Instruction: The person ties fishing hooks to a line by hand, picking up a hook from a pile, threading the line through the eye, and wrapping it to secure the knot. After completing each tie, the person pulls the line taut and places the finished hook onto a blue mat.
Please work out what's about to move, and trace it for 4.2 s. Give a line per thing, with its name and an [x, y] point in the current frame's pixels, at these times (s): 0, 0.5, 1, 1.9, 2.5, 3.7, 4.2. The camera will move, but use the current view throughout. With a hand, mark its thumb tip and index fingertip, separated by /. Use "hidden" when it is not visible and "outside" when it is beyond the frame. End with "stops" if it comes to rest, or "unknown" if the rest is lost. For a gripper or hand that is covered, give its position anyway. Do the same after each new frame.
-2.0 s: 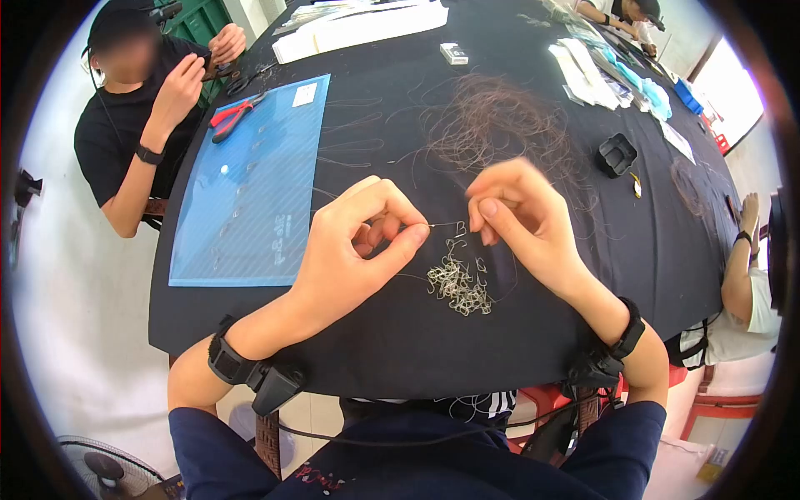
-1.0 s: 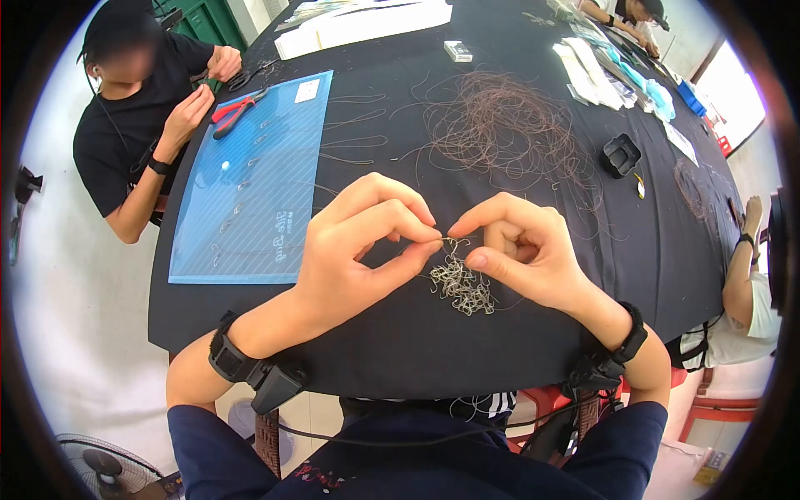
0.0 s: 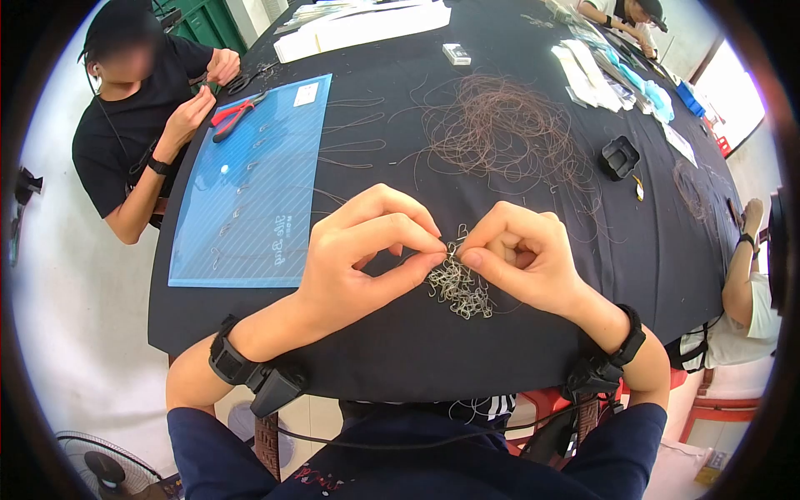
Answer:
thin dark fishing line: [456, 255] [457, 258] [455, 261] [457, 262] [458, 257] [475, 261] [479, 247]
left hand: [430, 254]/[435, 250] [429, 257]/[431, 255] [430, 259]/[438, 258] [442, 266]/[444, 251] [435, 257]/[437, 248] [434, 280]/[430, 274] [428, 272]/[425, 272]
right hand: [467, 255]/[472, 253] [462, 263]/[462, 251] [457, 259]/[462, 260] [461, 257]/[464, 265] [467, 246]/[462, 252] [503, 242]/[484, 238] [508, 224]/[496, 211]

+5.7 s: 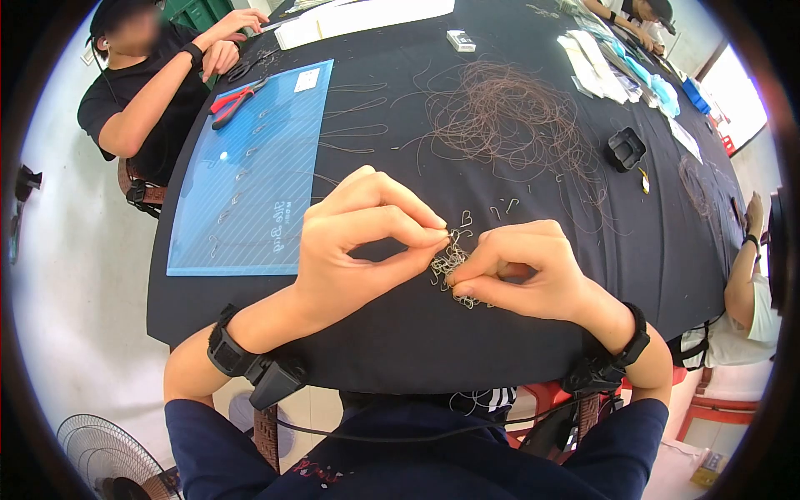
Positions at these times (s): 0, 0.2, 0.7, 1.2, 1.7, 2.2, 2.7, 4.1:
small metal fishing hook: [450, 234] [452, 238] [458, 251] [463, 263] [452, 238] [462, 255] [469, 282] [455, 248]
thin dark fishing line: [449, 262] [454, 263] [453, 265] [468, 256] [449, 267] [457, 265] [463, 262] [451, 273]
left hand: [427, 244]/[433, 243] [436, 254]/[439, 251] [438, 260]/[438, 256] [443, 269]/[441, 270] [433, 250]/[436, 246] [443, 265]/[441, 262] [452, 283]/[446, 279] [437, 252]/[435, 253]
right hand: [461, 289]/[464, 283] [466, 279]/[469, 275] [459, 275]/[466, 271] [480, 255]/[487, 254] [463, 286]/[466, 282] [463, 275]/[466, 269] [466, 256]/[472, 254] [463, 287]/[467, 284]

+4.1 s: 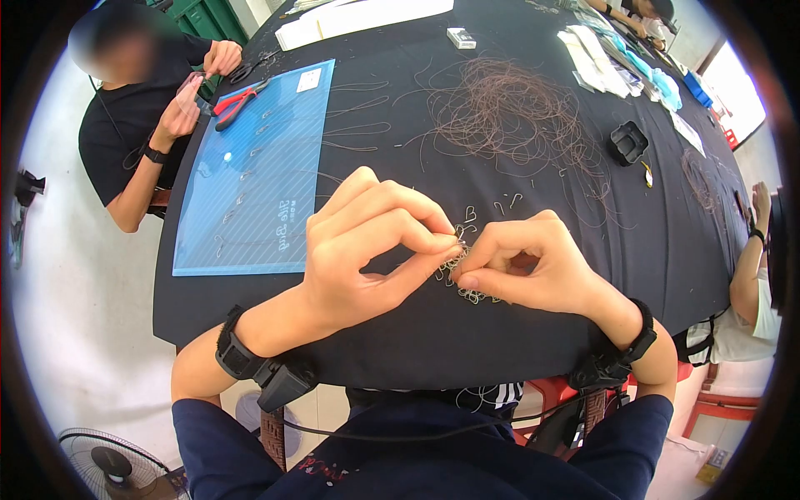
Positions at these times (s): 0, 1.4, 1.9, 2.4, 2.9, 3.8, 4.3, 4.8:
small metal fishing hook: [459, 242] [460, 247] [470, 271] [462, 249] [467, 262] [457, 242] [471, 272] [476, 285]
thin dark fishing line: [455, 267] [457, 274] [472, 257] [452, 277] [471, 257] [450, 273] [471, 258] [470, 265]
left hand: [440, 247]/[438, 248] [438, 251]/[438, 248] [450, 275]/[448, 272] [439, 249]/[437, 250] [446, 262]/[447, 260] [438, 250]/[437, 243] [443, 277]/[446, 273] [455, 289]/[455, 281]
right hand: [468, 282]/[472, 278] [467, 295]/[468, 291] [478, 251]/[482, 254] [460, 293]/[465, 298] [478, 251]/[483, 254] [459, 295]/[459, 292] [477, 253]/[484, 254] [463, 263]/[470, 268]

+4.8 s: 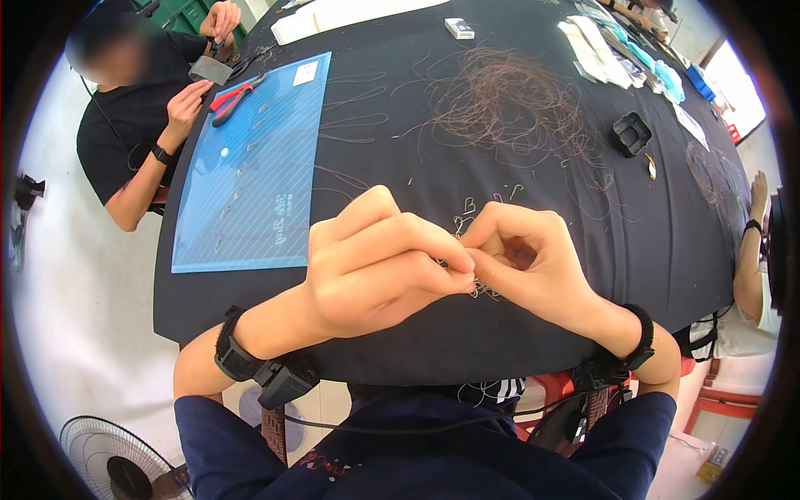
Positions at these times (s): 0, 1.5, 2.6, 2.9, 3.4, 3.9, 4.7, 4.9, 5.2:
small metal fishing hook: [475, 280] [468, 263] [463, 248] [460, 220] [306, 85] [448, 213] [327, 99] [321, 97] [362, 114]
thin dark fishing line: [469, 259] [480, 189] [420, 171] [469, 213] [456, 85] [459, 223] [479, 90] [477, 91] [408, 129]
left hand: [453, 283]/[453, 275] [452, 273]/[454, 267] [439, 243]/[447, 239] [442, 228]/[439, 221] [306, 92]/[309, 92] [431, 215]/[427, 206] [317, 102]/[326, 102] [311, 101]/[319, 101] [351, 119]/[353, 118]
right hand: [462, 257]/[468, 262] [524, 170]/[544, 109] [468, 255]/[481, 236] [482, 232]/[494, 220] [598, 92]/[603, 87] [479, 234]/[444, 250] [640, 91]/[642, 105] [635, 95]/[638, 105] [620, 109]/[620, 83]

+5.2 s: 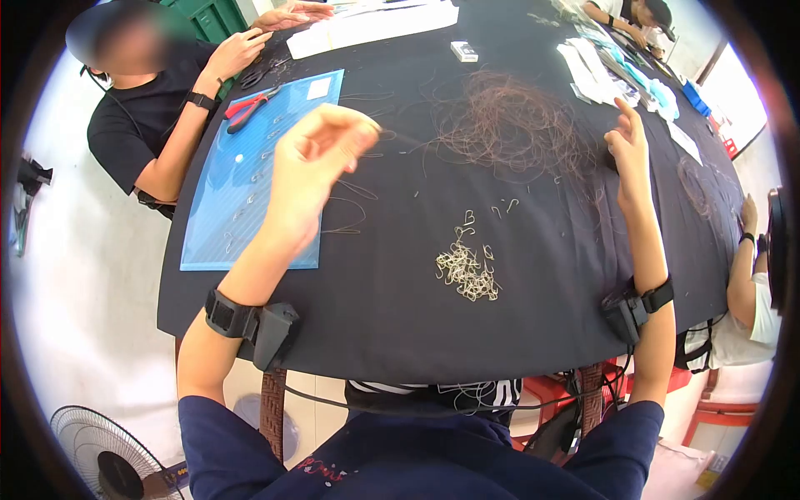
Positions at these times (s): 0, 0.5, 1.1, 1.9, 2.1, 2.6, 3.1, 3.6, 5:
small metal fishing hook: [379, 129] [468, 293] hidden hidden hidden hidden hidden hidden hidden
thin dark fishing line: [419, 144] [471, 270] [483, 239] [490, 193] [396, 276] [389, 286] [391, 284] [373, 308] [378, 299]
small metal fishing hook: [496, 211] [496, 211] [496, 211] [496, 211] [496, 211] [491, 211] [494, 188] [476, 208] [467, 237]
left hand: [370, 132]/[370, 132] [457, 292]/[458, 279] [463, 248]/[475, 267] [422, 227]/[438, 215] [428, 237]/[449, 222] [427, 236]/[446, 221] [434, 235]/[442, 205] [449, 246]/[459, 230] [451, 244]/[449, 239]
right hand: [611, 127]/[612, 103] [477, 295]/[480, 276] [488, 242]/[498, 229] [562, 131]/[559, 134] [519, 169]/[520, 170] [501, 212]/[509, 203] [510, 182]/[502, 197] [497, 201]/[490, 213] [475, 242]/[476, 230]

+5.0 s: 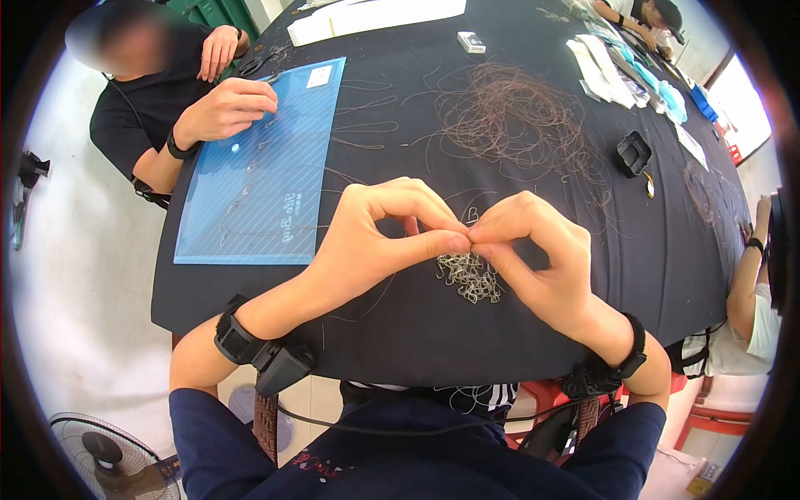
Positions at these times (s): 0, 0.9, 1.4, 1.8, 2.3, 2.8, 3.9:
thin dark fishing line: [375, 302] [349, 320] [475, 240] [477, 247] [477, 253] [477, 251] [536, 230]
small metal fishing hook: [470, 239] [475, 244] [474, 238] [476, 243] [477, 250] [473, 251] [456, 309]
left hand: [453, 247]/[452, 241] [453, 214]/[480, 246] [469, 237]/[480, 251] [463, 254]/[465, 247] [455, 266]/[465, 245] [448, 264]/[455, 247] [446, 307]/[449, 301]
right hand: [479, 245]/[481, 234] [488, 243]/[489, 229] [484, 245]/[487, 233] [484, 247]/[486, 238] [484, 249]/[485, 243] [492, 241]/[481, 225] [642, 124]/[629, 109]

